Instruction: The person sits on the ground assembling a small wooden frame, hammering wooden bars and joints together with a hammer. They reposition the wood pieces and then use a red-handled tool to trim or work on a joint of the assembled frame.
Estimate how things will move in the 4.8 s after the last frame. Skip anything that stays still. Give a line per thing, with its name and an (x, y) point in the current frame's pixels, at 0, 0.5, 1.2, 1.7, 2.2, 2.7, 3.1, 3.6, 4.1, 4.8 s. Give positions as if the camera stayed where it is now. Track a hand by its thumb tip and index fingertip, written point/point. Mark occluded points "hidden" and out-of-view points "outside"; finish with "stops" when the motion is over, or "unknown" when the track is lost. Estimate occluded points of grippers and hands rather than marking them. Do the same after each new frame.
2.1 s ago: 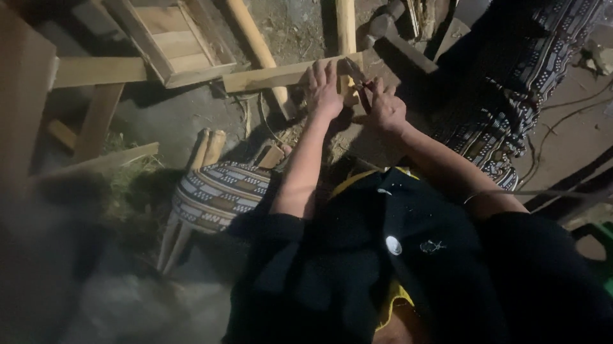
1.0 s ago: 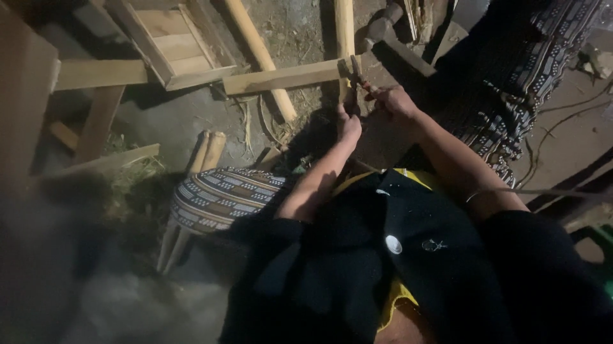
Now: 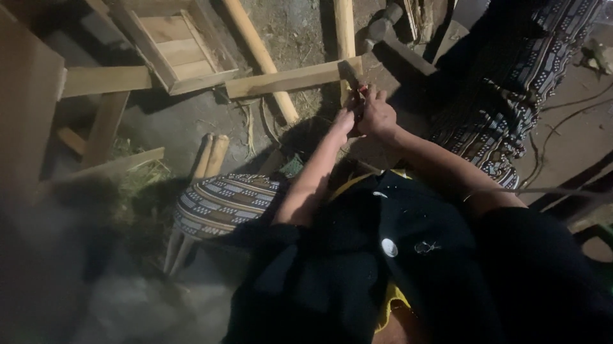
red-handled pliers: (358, 91) (364, 85) (372, 80) (371, 83) (371, 85) (370, 87) (370, 89) (370, 86) (366, 80) (367, 78)
left hand: (367, 104)/(363, 105) (371, 106)/(369, 104) (359, 97)/(347, 67) (357, 102)/(345, 68) (364, 91)/(348, 69) (366, 83)/(361, 81) (371, 85)/(358, 86) (365, 102)/(359, 96) (364, 107)/(364, 107) (365, 101)/(372, 107)
right hand: (362, 121)/(375, 87) (373, 111)/(383, 83) (388, 81)/(389, 85) (399, 94)/(396, 67) (370, 98)/(385, 91) (378, 93)/(386, 98) (383, 90)/(377, 94) (375, 89)/(381, 92) (384, 74)/(391, 84) (373, 85)/(379, 81)

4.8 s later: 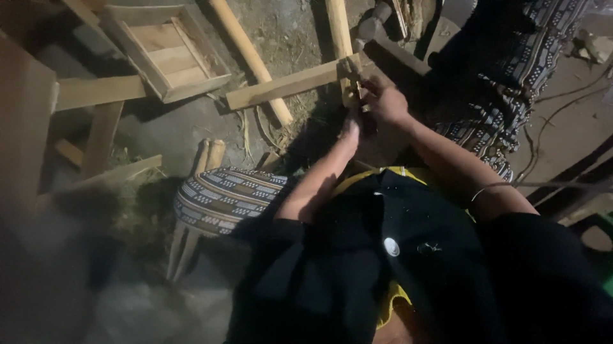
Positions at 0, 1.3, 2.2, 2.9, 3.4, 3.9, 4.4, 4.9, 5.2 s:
left hand: (357, 108)/(365, 113) (369, 106)/(379, 107) (358, 97)/(350, 71) (350, 103)/(345, 71) (341, 109)/(346, 73) stops
right hand: (364, 92)/(370, 87) (359, 103)/(380, 85) (380, 90)/(382, 90) (373, 91)/(384, 88) (376, 99)/(383, 92) (379, 103)/(385, 82) (386, 87)/(387, 85) (373, 103)/(382, 90) (368, 96)/(379, 93)

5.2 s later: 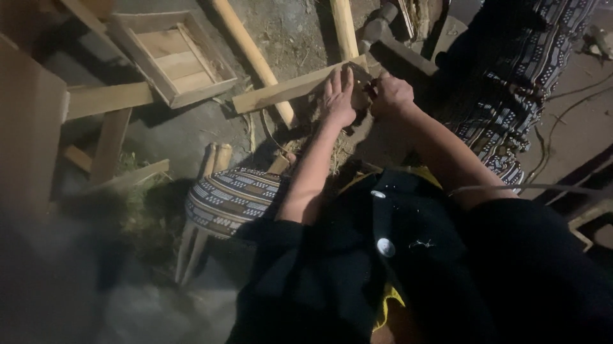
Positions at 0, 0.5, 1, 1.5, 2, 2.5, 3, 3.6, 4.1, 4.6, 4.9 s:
left hand: (348, 107)/(348, 71) (351, 109)/(347, 69) (374, 95)/(364, 94) (358, 94)/(359, 101) (365, 96)/(368, 99) (357, 91)/(347, 79) (355, 104)/(346, 72) (361, 109)/(360, 72) (361, 95)/(364, 95) (367, 91)/(364, 94) (371, 96)/(368, 96)
right hand: (373, 91)/(384, 88) (374, 102)/(383, 96) (371, 90)/(383, 90) (368, 114)/(376, 80) (365, 109)/(370, 97) (364, 98)/(371, 104) (367, 101)/(373, 108) (374, 100)/(377, 101) (367, 105)/(373, 98) (372, 106)/(375, 101) (371, 102)/(378, 97)

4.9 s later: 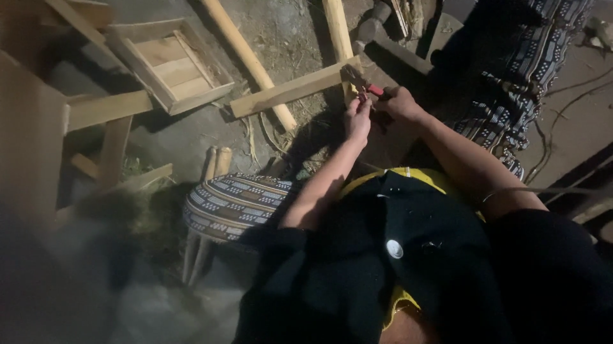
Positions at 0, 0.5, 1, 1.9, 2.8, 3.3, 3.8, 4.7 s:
left hand: (371, 97)/(367, 96) (363, 103)/(360, 97) (366, 98)/(359, 96) (367, 98)/(367, 107) (361, 90)/(348, 76) (361, 85)/(348, 69) (360, 85)/(363, 90) (368, 91)/(366, 93)
right hand: (370, 103)/(377, 97) (367, 101)/(376, 98) (373, 112)/(377, 95) (369, 96)/(374, 93) (364, 94)/(366, 95) (373, 86)/(373, 88) (371, 102)/(373, 94) (357, 102)/(365, 89)

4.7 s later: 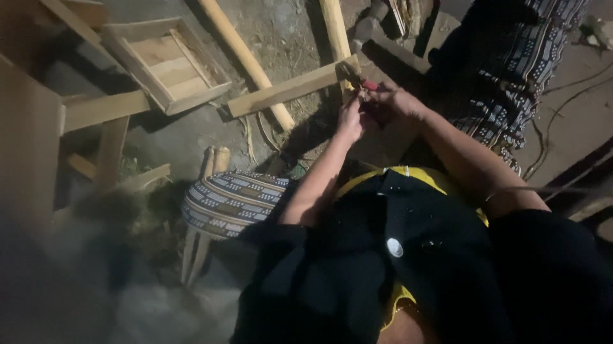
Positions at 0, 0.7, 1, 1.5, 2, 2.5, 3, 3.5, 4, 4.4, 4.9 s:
left hand: (366, 89)/(364, 91) (363, 98)/(361, 108) (361, 95)/(364, 103) (356, 93)/(363, 97) (357, 85)/(360, 103) (358, 88)/(359, 103) (354, 87)/(363, 103) (353, 90)/(357, 108) (340, 104)/(333, 76) (342, 116)/(332, 76) (335, 106)/(331, 74)
right hand: (355, 99)/(363, 87) (368, 99)/(369, 100) (374, 96)/(373, 103) (366, 96)/(368, 105) (363, 111)/(361, 107) (366, 99)/(364, 97) (361, 113)/(360, 99) (355, 122)/(357, 101) (348, 124)/(349, 103) (347, 115)/(355, 106) (354, 102)/(358, 97)

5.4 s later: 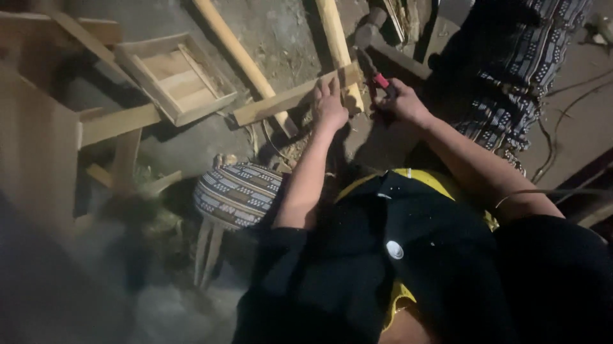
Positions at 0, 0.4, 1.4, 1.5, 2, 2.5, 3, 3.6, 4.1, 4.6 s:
red-handled pliers: (377, 80) (380, 90) (360, 104) stops
left hand: (342, 108)/(334, 79) (344, 104)/(334, 75) (352, 95)/(345, 96) (353, 98)/(346, 98) (365, 101)/(349, 99) (354, 101)/(347, 105) (353, 102)/(347, 100) (352, 97)/(345, 95) (351, 98)/(340, 96) (352, 97)/(336, 81)
right hand: (377, 105)/(379, 86) (381, 113)/(391, 96) (363, 129)/(364, 122) (366, 125)/(368, 121) (366, 119)/(367, 115) (355, 114)/(360, 108) (358, 114)/(359, 116) (360, 96)/(361, 116) (356, 101)/(357, 106) (358, 108)/(359, 107)

